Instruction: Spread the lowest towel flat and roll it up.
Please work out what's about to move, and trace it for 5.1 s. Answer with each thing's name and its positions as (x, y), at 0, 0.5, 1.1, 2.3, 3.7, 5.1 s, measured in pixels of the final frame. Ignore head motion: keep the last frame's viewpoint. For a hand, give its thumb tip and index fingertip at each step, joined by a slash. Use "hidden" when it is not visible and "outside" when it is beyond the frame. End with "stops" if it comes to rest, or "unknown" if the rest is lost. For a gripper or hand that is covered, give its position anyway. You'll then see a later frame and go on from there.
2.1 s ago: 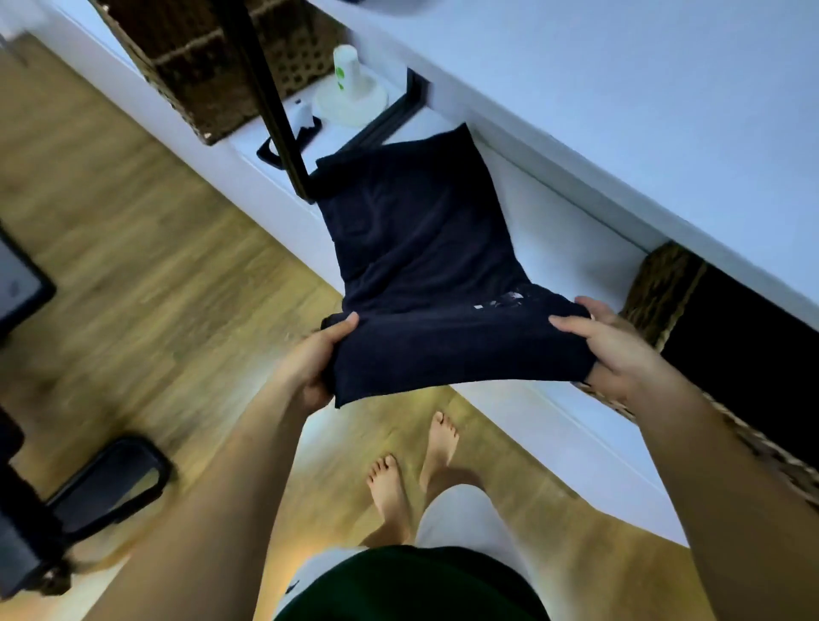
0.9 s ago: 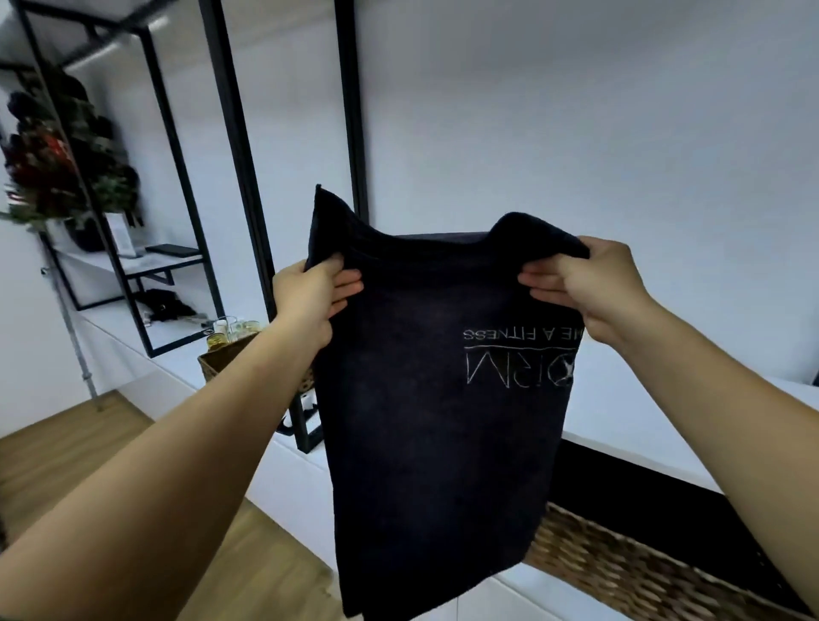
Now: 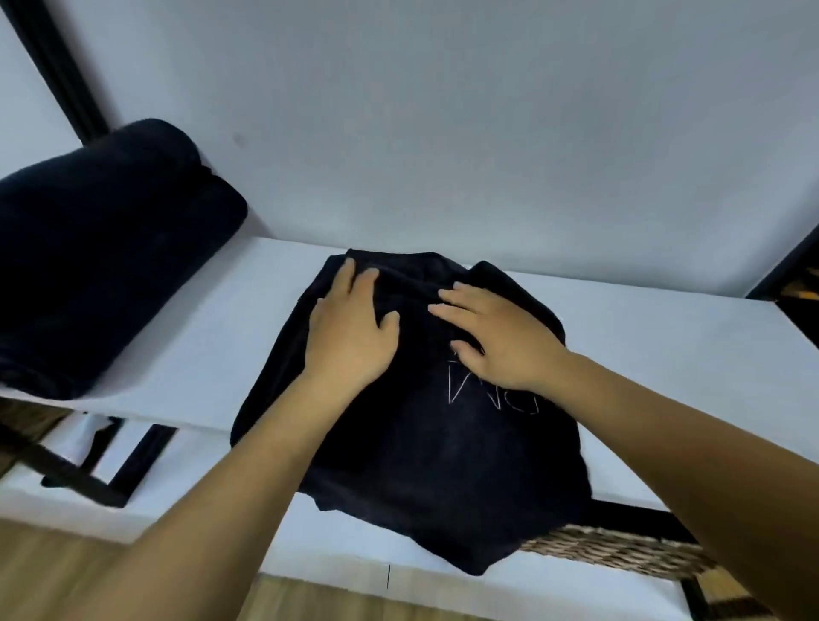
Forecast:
navy towel with white logo: (422, 410) (427, 416) (449, 411) (514, 420) (464, 361) (499, 329)
left hand: (396, 315)/(370, 269) (438, 362)/(416, 323) (461, 346)/(442, 307) (461, 439)/(410, 393) (374, 308)/(366, 274) (646, 271)/(635, 299)
right hand: (452, 346)/(433, 312) (481, 327)/(481, 294) (502, 360)/(486, 324) (662, 371)/(675, 334) (652, 353)/(675, 329) (648, 308)/(641, 282)

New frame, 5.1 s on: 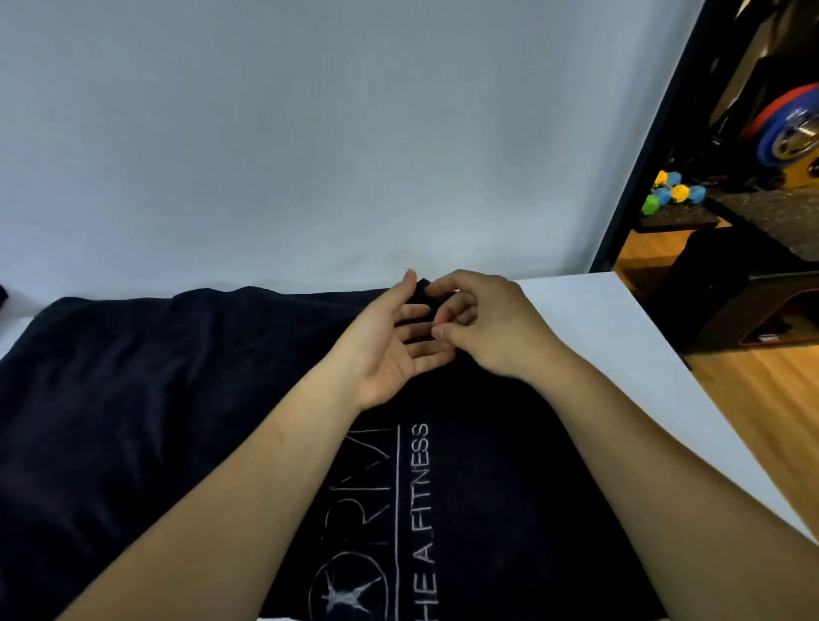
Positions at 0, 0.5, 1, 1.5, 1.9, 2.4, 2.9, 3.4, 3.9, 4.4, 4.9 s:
navy towel with white logo: (256, 397) (280, 386) (285, 383) (276, 387) (270, 398) (268, 399) (296, 417) (311, 413) (323, 420) (343, 412) (344, 415)
left hand: (427, 285)/(438, 314) (459, 310)/(451, 328) (449, 325)/(446, 327) (453, 309)/(455, 324) (448, 340)/(443, 327) (409, 343)/(402, 327) (383, 234)/(382, 236) (464, 196)/(473, 178) (443, 172)/(447, 195) (460, 184)/(448, 218) (415, 218)/(409, 242)
right hand: (445, 324)/(432, 295) (521, 307)/(527, 296) (511, 318)/(544, 318) (448, 380)/(420, 375) (499, 312)/(491, 308) (493, 355)/(503, 335) (528, 205)/(527, 232) (483, 177)/(481, 201) (513, 387)/(519, 392) (565, 465)/(569, 432) (554, 595)/(622, 600)

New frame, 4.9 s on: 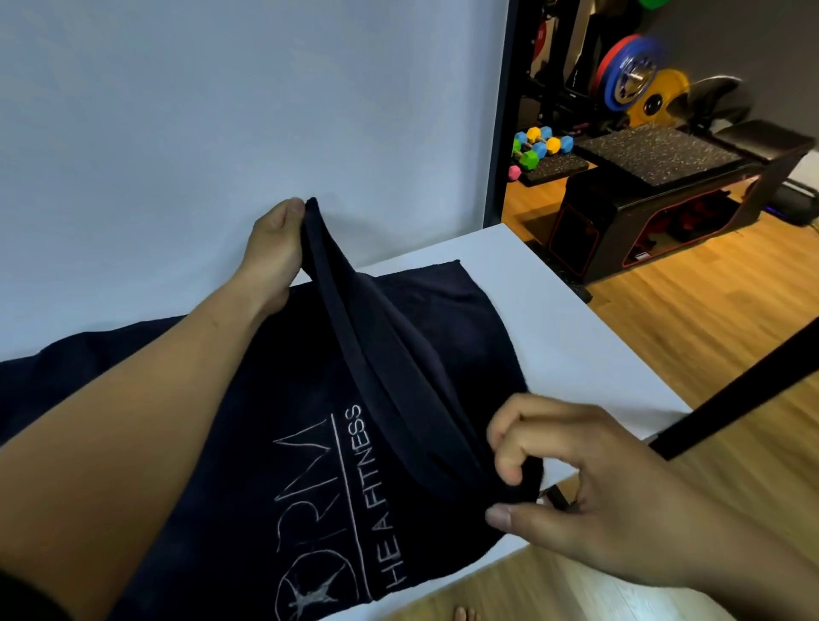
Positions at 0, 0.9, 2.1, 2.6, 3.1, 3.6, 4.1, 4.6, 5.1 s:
navy towel with white logo: (262, 423) (245, 435) (273, 423) (304, 411) (311, 410) (288, 413) (283, 415) (295, 410) (299, 406)
left hand: (299, 207)/(297, 233) (312, 241)/(328, 232) (362, 187)/(379, 178) (390, 221)/(402, 227) (400, 227)/(412, 237) (400, 225)/(409, 239) (405, 221)/(415, 230) (410, 220)/(418, 223) (410, 218)/(410, 230)
right hand: (490, 518)/(540, 500) (397, 303)/(402, 289) (528, 435)/(509, 384) (494, 490)/(549, 522) (541, 462)/(545, 469) (433, 271)/(452, 275) (424, 268)/(438, 247) (473, 363)/(476, 361) (526, 523)/(546, 472)

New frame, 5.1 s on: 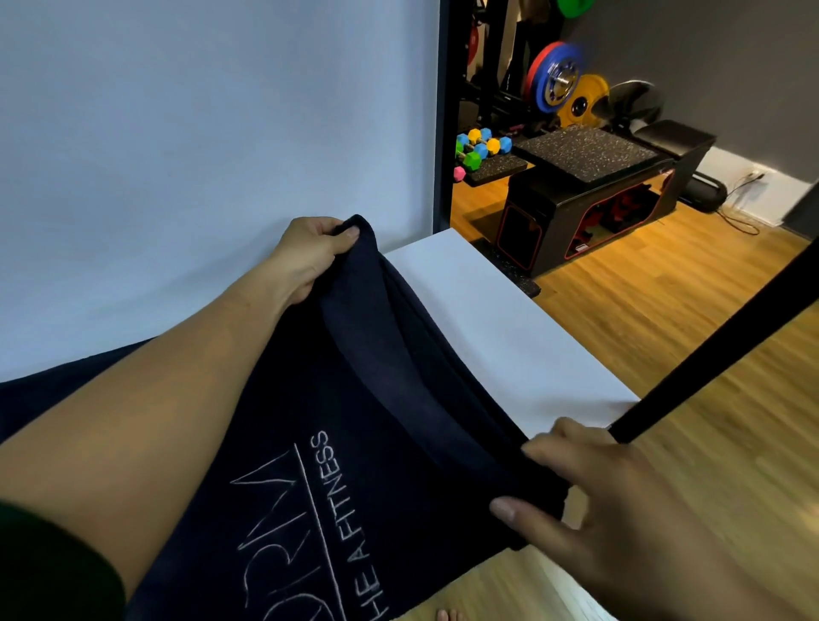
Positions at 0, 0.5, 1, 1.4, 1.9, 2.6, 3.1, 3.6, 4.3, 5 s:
navy towel with white logo: (256, 435) (268, 443) (207, 462) (165, 525) (100, 576) (156, 538) (139, 515) stops
left hand: (359, 229)/(360, 241) (366, 232)/(357, 228) (402, 378)/(349, 319) (473, 442)/(441, 371) (550, 506)/(498, 410) (584, 484)/(537, 460) (81, 586)/(9, 557) (62, 459)/(45, 420) outside outside
right hand: (501, 542)/(515, 483) (513, 507)/(533, 500) (549, 488)/(553, 497) (543, 444)/(558, 457) (356, 297)/(367, 261) (359, 302)/(363, 270) (240, 455)/(213, 398) (140, 446)/(149, 386) (241, 587)/(282, 454) (348, 522)/(359, 441)

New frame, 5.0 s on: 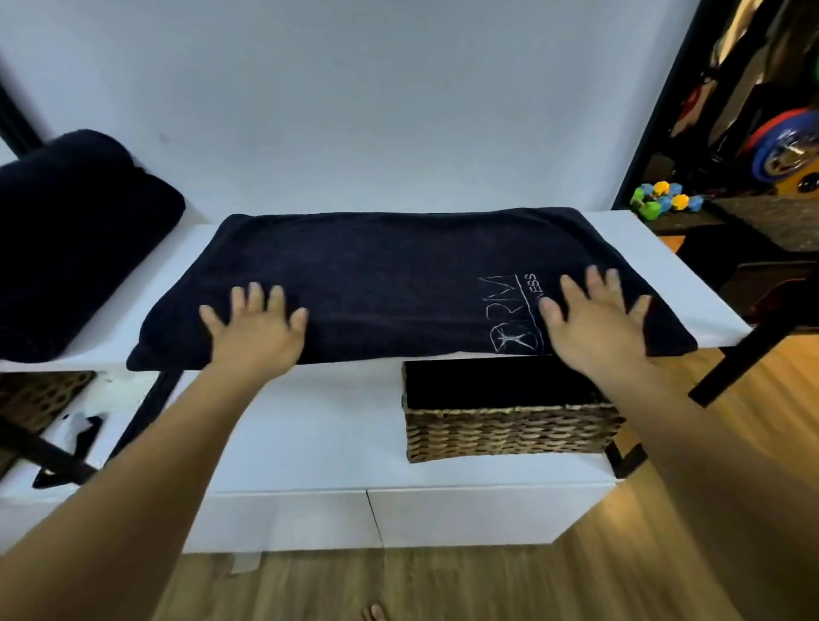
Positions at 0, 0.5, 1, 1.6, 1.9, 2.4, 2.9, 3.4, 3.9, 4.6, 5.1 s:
navy towel with white logo: (403, 282) (403, 282) (403, 282) (403, 282) (403, 282) (444, 299) (474, 279) (465, 274) (455, 272) (459, 284) (461, 277)
left hand: (325, 316)/(311, 292) (307, 307)/(289, 288) (268, 259)/(242, 245) (300, 232)/(276, 224) (448, 258)/(448, 234) (549, 225)/(567, 229) (564, 223)/(581, 221) (553, 195)/(547, 208) (540, 201)/(550, 204) (563, 211)/(573, 209) (548, 216)/(570, 221)
right hand: (524, 309)/(536, 285) (521, 301)/(542, 287) (537, 265)/(564, 253) (517, 223)/(538, 214) (519, 219)/(526, 211) (624, 291)/(636, 278) (637, 288)/(649, 284) (628, 331)/(611, 317) (606, 290)/(586, 260) (607, 285)/(623, 298) (610, 279)/(622, 261)

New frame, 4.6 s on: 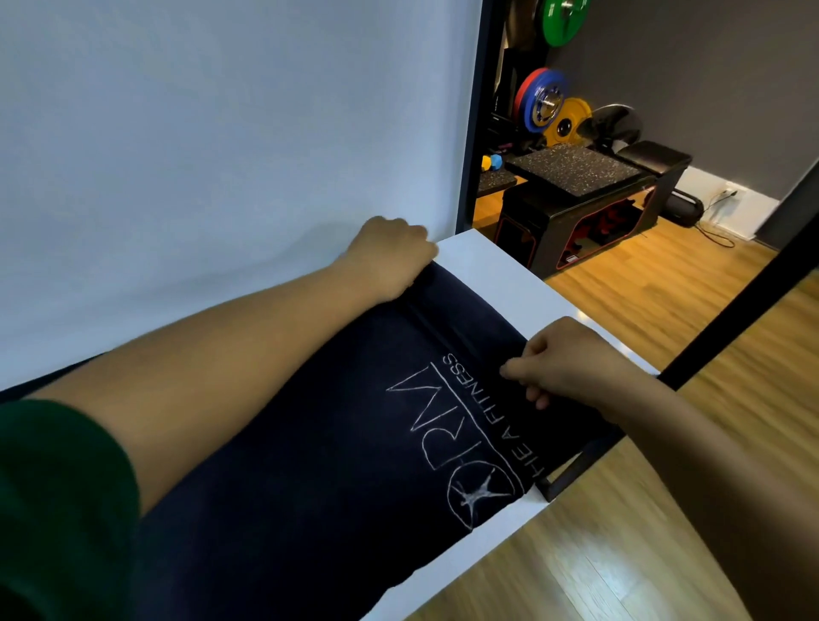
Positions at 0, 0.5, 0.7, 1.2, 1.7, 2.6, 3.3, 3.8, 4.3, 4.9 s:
navy towel with white logo: (307, 442) (309, 433) (293, 446) (273, 460) (256, 475) (150, 467) (153, 483) (227, 516) (127, 510) (99, 552)
left hand: (409, 265)/(420, 258) (393, 276)/(421, 273) (376, 286)/(403, 282) (411, 299)/(406, 294) (395, 290)/(411, 294) (383, 280)/(365, 291) (334, 287)/(306, 275) (338, 320)/(369, 294) (375, 321)/(356, 321) (374, 355)/(322, 301)
right hand: (499, 369)/(524, 385) (502, 366)/(510, 343) (495, 411)/(477, 398) (447, 392)/(462, 367) (438, 400)/(458, 357) (375, 437)/(373, 407) (456, 497)/(433, 433) (417, 451)/(441, 396) (419, 500)/(407, 430) (355, 335)/(377, 351)

